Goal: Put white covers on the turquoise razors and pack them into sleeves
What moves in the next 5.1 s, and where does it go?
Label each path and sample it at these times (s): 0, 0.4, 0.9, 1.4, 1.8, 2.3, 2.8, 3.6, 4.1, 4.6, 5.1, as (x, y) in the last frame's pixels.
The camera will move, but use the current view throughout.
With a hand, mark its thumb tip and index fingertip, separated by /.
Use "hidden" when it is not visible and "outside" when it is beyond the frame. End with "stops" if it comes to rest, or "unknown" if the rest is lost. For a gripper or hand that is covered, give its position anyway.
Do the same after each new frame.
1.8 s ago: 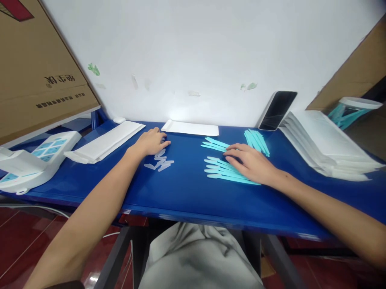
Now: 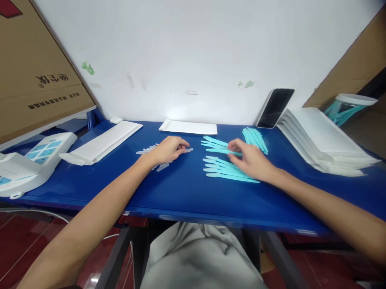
turquoise razor: (222, 151) (223, 153) (222, 153) (220, 151) (219, 156) (225, 161) (232, 165) (223, 154) (223, 158) stops
translucent white razor cover: (189, 150) (197, 153) (204, 153) (205, 154) (212, 159) (221, 162) (228, 172) (211, 153) stops
translucent white razor cover: hidden hidden hidden hidden hidden hidden hidden (163, 143) (172, 145) (177, 143) (180, 142)
left hand: (186, 149)/(190, 148) (199, 155)/(194, 158) (206, 157)/(200, 157) (207, 157)/(207, 158) (215, 164)/(212, 165) (228, 169)/(215, 173) (185, 136)/(175, 148) (161, 144)/(162, 145) (172, 146)/(171, 146) (176, 143)/(175, 143) (179, 143)/(178, 143)
right hand: (229, 155)/(227, 151) (227, 157)/(223, 154) (228, 156)/(223, 153) (229, 154)/(222, 151) (224, 158)/(221, 155) (211, 172)/(229, 163) (219, 173)/(239, 170) (227, 160)/(216, 148) (227, 156)/(224, 157) (232, 153)/(228, 154) (230, 155)/(225, 152)

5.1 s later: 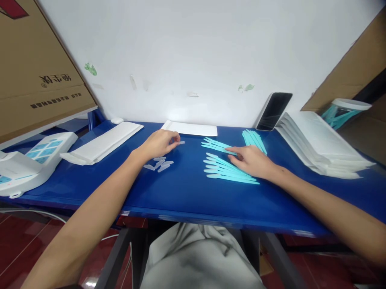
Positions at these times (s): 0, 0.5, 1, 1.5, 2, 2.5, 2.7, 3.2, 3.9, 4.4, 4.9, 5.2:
turquoise razor: (217, 148) (219, 151) (221, 156) (224, 156) (227, 151) (226, 147) (225, 147) (226, 143) (221, 148) (220, 150) (221, 158) (226, 166)
translucent white razor cover: (180, 143) (186, 149) (187, 150) (187, 150) (200, 149) (200, 149) (200, 149) (201, 143) (202, 147) (204, 150) (211, 162) (221, 172)
left hand: (180, 144)/(178, 144) (185, 150)/(184, 150) (186, 151)/(184, 152) (185, 150)/(187, 149) (195, 149)/(199, 149) (196, 149)/(200, 149) (195, 149)/(199, 149) (197, 145)/(195, 145) (199, 148)/(195, 149) (201, 153)/(195, 154) (212, 167)/(201, 164) (220, 180)/(208, 176)
right hand: (230, 156)/(225, 153) (229, 155)/(231, 158) (228, 159)/(232, 162) (232, 158)/(236, 161) (232, 160)/(240, 164) (234, 158)/(240, 163) (232, 154)/(233, 158) (234, 150)/(230, 150) (232, 152)/(227, 151) (231, 153)/(226, 152) (228, 159)/(221, 158) (216, 183)/(228, 170)

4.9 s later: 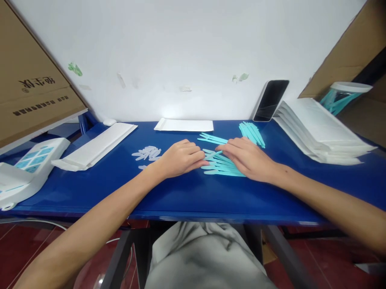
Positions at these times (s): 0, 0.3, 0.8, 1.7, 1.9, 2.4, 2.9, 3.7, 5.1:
turquoise razor: (217, 153) (223, 161) (235, 156) (222, 150) (220, 146) (219, 154) stops
translucent white razor cover: (207, 158) (218, 168) (231, 162) (209, 149) (209, 145) (206, 151) stops
translucent white razor cover: hidden hidden hidden (161, 148) (163, 148) (179, 149) (180, 149) (182, 151) (188, 146)
left hand: (208, 164)/(198, 161) (217, 177)/(206, 172) (159, 126)/(157, 135) (167, 150)/(162, 150) (170, 150)/(164, 151) (183, 150)/(180, 151) (184, 151)/(181, 151) (186, 152)/(182, 152) (188, 147)/(185, 146)
right hand: (225, 154)/(218, 153) (214, 179)/(225, 165) (221, 166)/(243, 163) (226, 151)/(224, 150) (227, 150)/(223, 149) (222, 154)/(215, 153) (221, 157)/(214, 156) (224, 152)/(217, 150) (228, 147)/(225, 149)

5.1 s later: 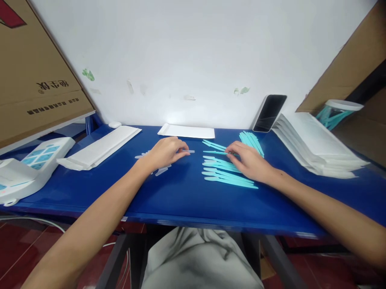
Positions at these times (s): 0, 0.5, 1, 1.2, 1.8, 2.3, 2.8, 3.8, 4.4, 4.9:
translucent white razor cover: (190, 152) (201, 155) (202, 155) (202, 157) (203, 157) (204, 157) (206, 157) (211, 159) (207, 157) (208, 157)
left hand: (190, 153)/(187, 152) (198, 158)/(196, 156) (199, 157)/(197, 157) (199, 158)/(197, 157) (198, 158)/(197, 158) (200, 159)/(199, 159) (202, 160)/(202, 159) (209, 160)/(209, 162) (195, 149)/(198, 146) (169, 142)/(173, 135)
right hand: (229, 155)/(226, 156) (228, 157)/(222, 156) (228, 157)/(223, 158) (228, 157)/(224, 160) (227, 157)/(224, 160) (227, 158)/(223, 160) (226, 159)/(220, 161) (225, 161)/(219, 163) (223, 157)/(221, 158) (224, 158)/(221, 161)

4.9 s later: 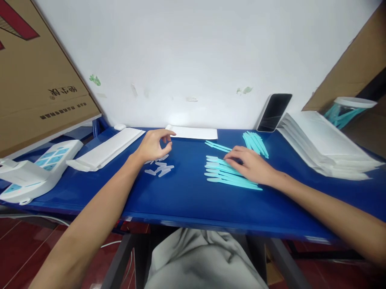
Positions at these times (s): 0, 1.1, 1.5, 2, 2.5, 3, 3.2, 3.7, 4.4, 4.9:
turquoise razor: (218, 148) (222, 153) (225, 151) (224, 148) (224, 151) (224, 153) (224, 154) (223, 158) (222, 157) (220, 160)
translucent white razor cover: hidden (165, 153) (170, 151) (176, 148) (177, 145) (177, 149) (184, 140) (200, 148) (206, 153) (207, 156)
left hand: (172, 143)/(176, 136) (169, 157)/(166, 152) (174, 153)/(172, 153) (178, 151)/(180, 148) (180, 147)/(178, 148) (180, 148)/(174, 151) (186, 142)/(182, 145) (202, 150)/(200, 152) (209, 151)/(204, 153) (209, 151)/(203, 155)
right hand: (227, 159)/(224, 161) (234, 156)/(229, 156) (236, 153)/(226, 150) (235, 150)/(224, 147) (234, 153)/(225, 151) (231, 155)/(226, 154) (231, 156)/(226, 155) (229, 159)/(224, 159) (227, 160)/(218, 156) (220, 164)/(221, 165)

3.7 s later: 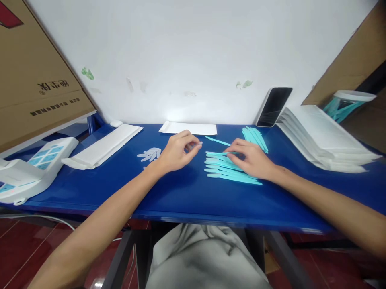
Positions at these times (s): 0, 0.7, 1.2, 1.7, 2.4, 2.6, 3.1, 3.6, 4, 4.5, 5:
turquoise razor: (223, 153) (221, 153) (220, 155) (221, 160) (225, 161) (226, 160) (226, 160) (223, 152) (229, 143) (223, 155) (223, 156)
translucent white razor cover: (199, 144) (205, 149) (206, 152) (208, 158) (215, 161) (217, 161) (219, 159) (212, 151) (219, 140) (211, 153) (210, 152)
translucent white razor cover: hidden hidden hidden hidden hidden hidden hidden hidden hidden (152, 147) (171, 149)
left hand: (201, 146)/(199, 148) (208, 146)/(203, 149) (209, 147)/(203, 151) (212, 156)/(199, 166) (214, 159)/(199, 168) (215, 159)/(201, 170) (219, 159)/(203, 168) (213, 154)/(204, 158) (167, 138)/(162, 142) (157, 147)/(151, 146) (175, 146)/(169, 149)
right hand: (229, 155)/(224, 155) (226, 156)/(217, 152) (220, 160)/(221, 161) (213, 173)/(222, 166) (215, 169)/(233, 166) (215, 167)/(235, 165) (219, 160)/(231, 165) (218, 158)/(219, 155) (231, 147)/(222, 142) (226, 156)/(217, 154) (234, 147)/(231, 150)

